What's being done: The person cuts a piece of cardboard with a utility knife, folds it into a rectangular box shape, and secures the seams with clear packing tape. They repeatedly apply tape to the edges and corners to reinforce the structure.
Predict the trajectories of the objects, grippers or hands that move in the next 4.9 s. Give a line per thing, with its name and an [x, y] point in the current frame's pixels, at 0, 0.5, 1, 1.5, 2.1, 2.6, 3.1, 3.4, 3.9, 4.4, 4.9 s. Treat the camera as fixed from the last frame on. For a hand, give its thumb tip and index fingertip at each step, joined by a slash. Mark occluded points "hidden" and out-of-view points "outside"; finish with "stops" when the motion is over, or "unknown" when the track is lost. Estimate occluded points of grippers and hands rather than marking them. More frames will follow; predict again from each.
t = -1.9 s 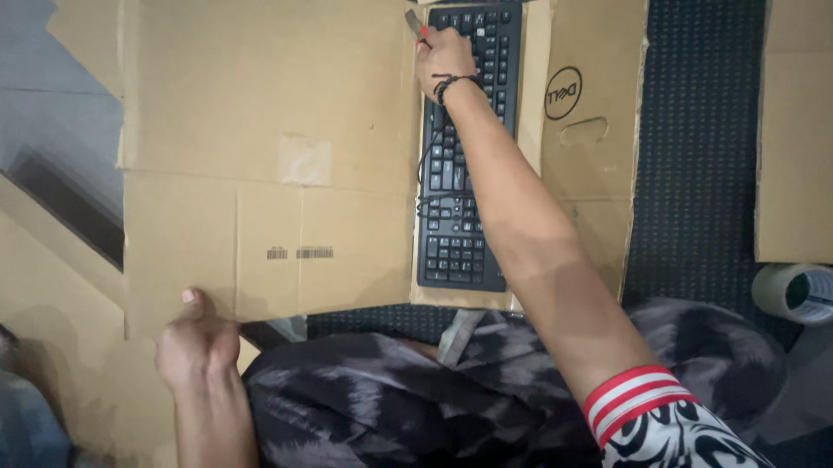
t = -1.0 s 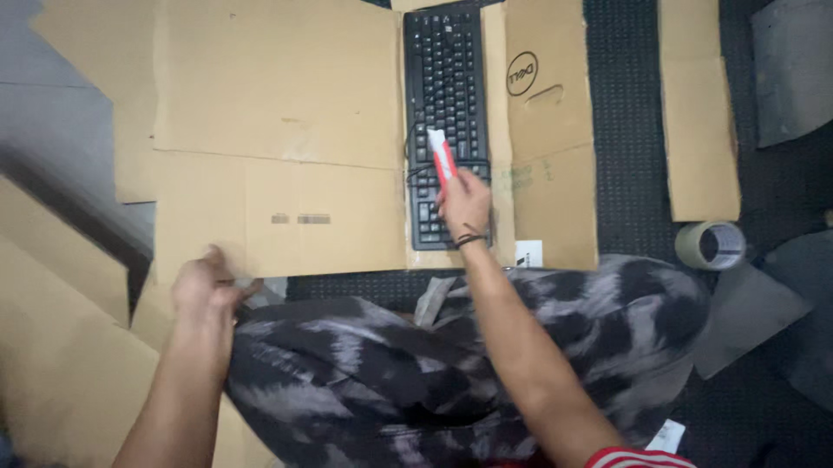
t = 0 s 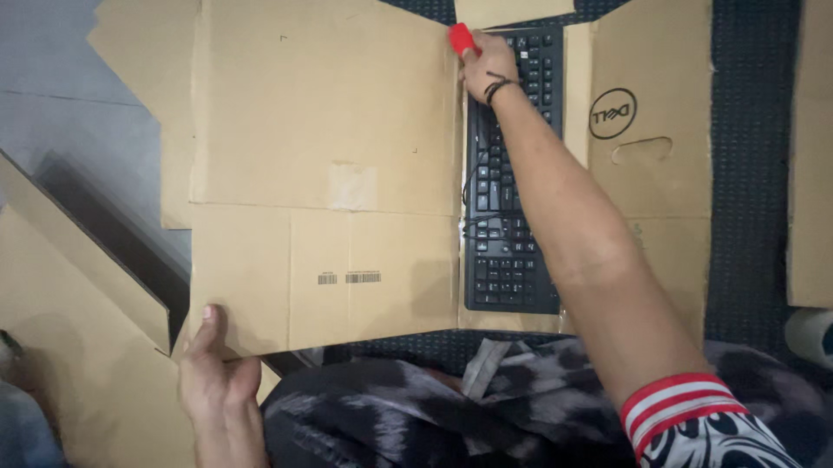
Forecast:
large Dell cardboard sheet: [436, 175] [431, 176] [429, 204] [419, 228] [427, 261] [440, 280] [472, 279] [473, 233] [509, 198] [589, 185] [591, 166]
red utility knife: [463, 43] [451, 46] [451, 136] [438, 241] [433, 308] [455, 249] [513, 198] [750, 211] [523, 194] [626, 174] [777, 144]
left hand: [206, 307]/[212, 287] [217, 305]/[214, 283] [222, 300]/[222, 279] [215, 297]/[212, 271] [226, 305]/[218, 285] [298, 342]/[286, 318] [409, 364]/[385, 335] [414, 324]/[409, 320] [482, 355]/[453, 305] [524, 257]/[514, 248] [542, 248]/[506, 213]
right hand: [464, 41]/[464, 34] [447, 44]/[453, 38] [454, 142]/[455, 134] [440, 259]/[443, 237] [436, 333]/[439, 307] [450, 272]/[451, 269] [499, 215]/[515, 207] [705, 199]/[697, 222] [494, 216]/[564, 199] [722, 174]/[635, 136] [812, 111]/[709, 104]

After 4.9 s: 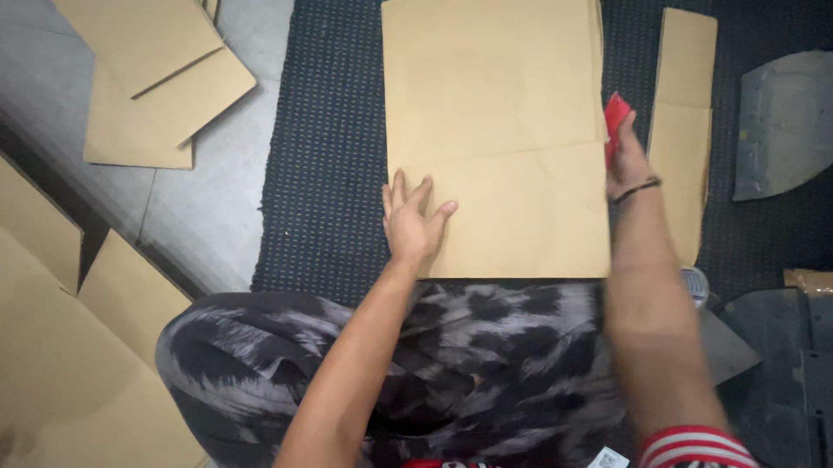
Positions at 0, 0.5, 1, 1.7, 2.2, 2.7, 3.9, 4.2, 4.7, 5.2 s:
large Dell cardboard sheet: [495, 140] [486, 138] [488, 141] [490, 106] [607, 47] [543, 143] [493, 238] [481, 172] [449, 147] [452, 149]
red utility knife: [614, 124] [570, 137] [573, 142] [620, 172] [612, 178] stops
left hand: [456, 207]/[429, 178] [442, 181]/[397, 177] [439, 158]/[443, 155] [404, 135]/[403, 112] [428, 180]/[423, 135] [448, 159]/[405, 100] [400, 192]/[429, 192] [402, 171]/[418, 168] [404, 178]/[364, 163] [382, 103]/[348, 83]
right hand: [638, 103]/[579, 100] [537, 166]/[579, 153] [541, 167]/[578, 148] [602, 166]/[620, 173] [800, 86]/outside [588, 188]/[632, 110] [532, 356]/[533, 335] [500, 303]/[499, 275] [446, 239]/[478, 224] [443, 257]/[473, 241]

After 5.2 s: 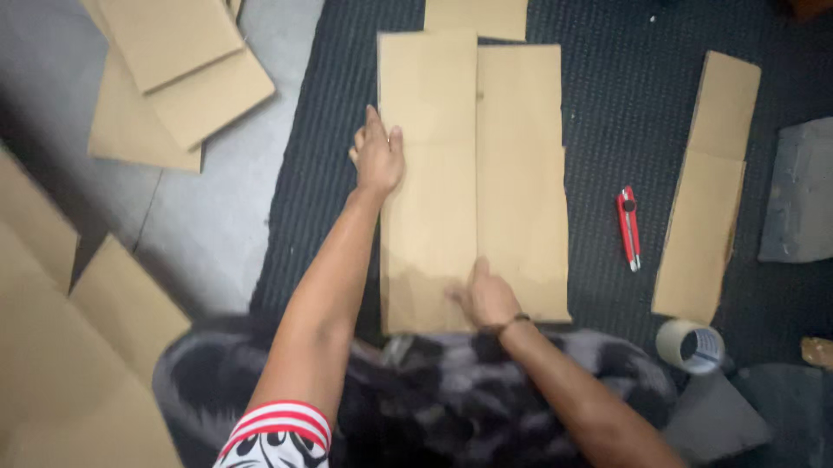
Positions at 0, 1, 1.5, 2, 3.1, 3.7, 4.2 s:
left hand: [401, 127]/[367, 102] [411, 125]/[377, 100] [417, 36]/[396, 33] unknown
right hand: [447, 293]/[480, 277] [473, 78]/[479, 74] [473, 81]/[476, 78] [472, 83]/[475, 78] [465, 208]/[473, 202] [481, 230]/[471, 205] [641, 214]/[611, 208]

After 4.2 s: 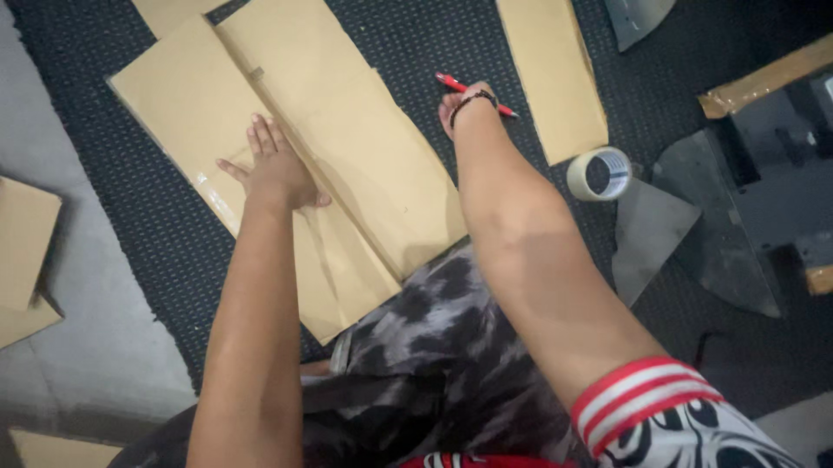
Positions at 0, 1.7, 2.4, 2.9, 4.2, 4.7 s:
large Dell cardboard sheet: [299, 162] [307, 173] [327, 193] [337, 195] [292, 154] [300, 153]
red utility knife: [471, 94] hidden [332, 178] [395, 265] [219, 30] [281, 112]

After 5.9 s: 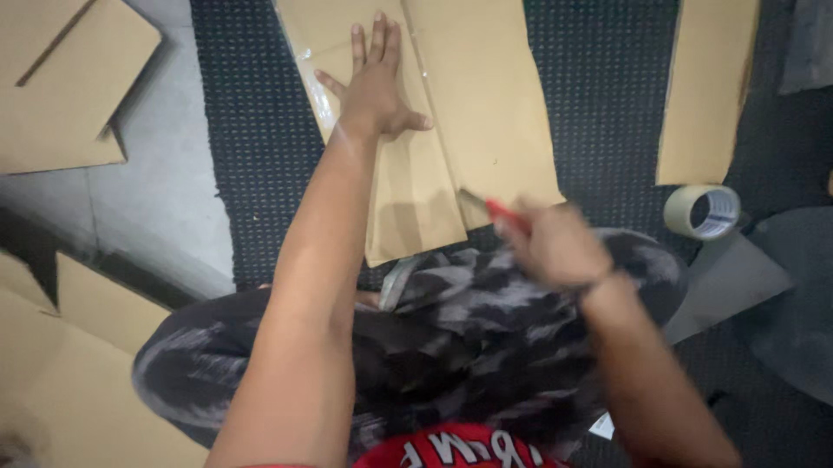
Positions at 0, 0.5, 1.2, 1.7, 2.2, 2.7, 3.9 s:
large Dell cardboard sheet: [429, 114] [411, 75] [411, 63] outside [365, 50] [457, 39] hidden
red utility knife: [501, 213] [433, 52] [466, 43] hidden hidden hidden [447, 112]
left hand: [429, 132]/[390, 19] [409, 105]/[357, 29] [356, 62]/[345, 31] [359, 112]/[345, 20] [276, 133]/outside [403, 51]/outside unknown
right hand: [506, 216]/[514, 205] [406, 76]/[431, 79] [436, 71]/[453, 74] outside unknown

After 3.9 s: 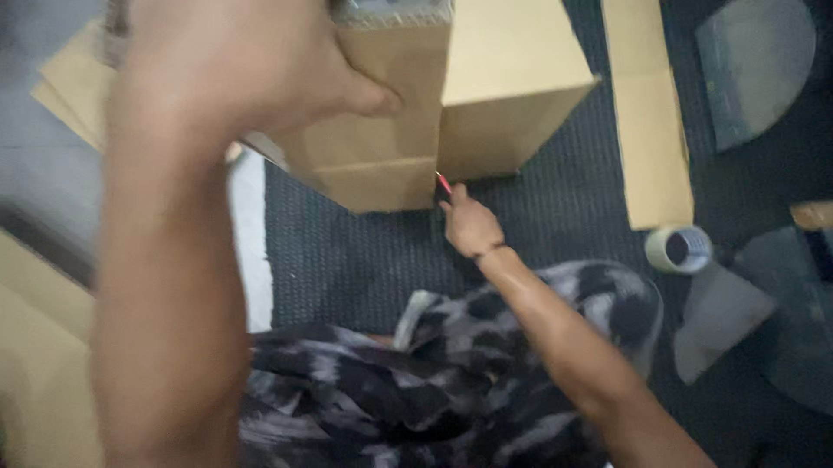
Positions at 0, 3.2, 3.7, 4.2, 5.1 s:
large Dell cardboard sheet: hidden hidden hidden [372, 122] [348, 190]
red utility knife: [444, 186] [464, 233] [565, 202] [563, 226] [563, 226]
rectangular cardboard offcut: hidden hidden [473, 127] [469, 105] [470, 90]
right hand: [443, 203]/[457, 197] [470, 236]/[473, 232] [565, 201]/[570, 205] [487, 164]/[497, 137] [475, 209]/[470, 164]

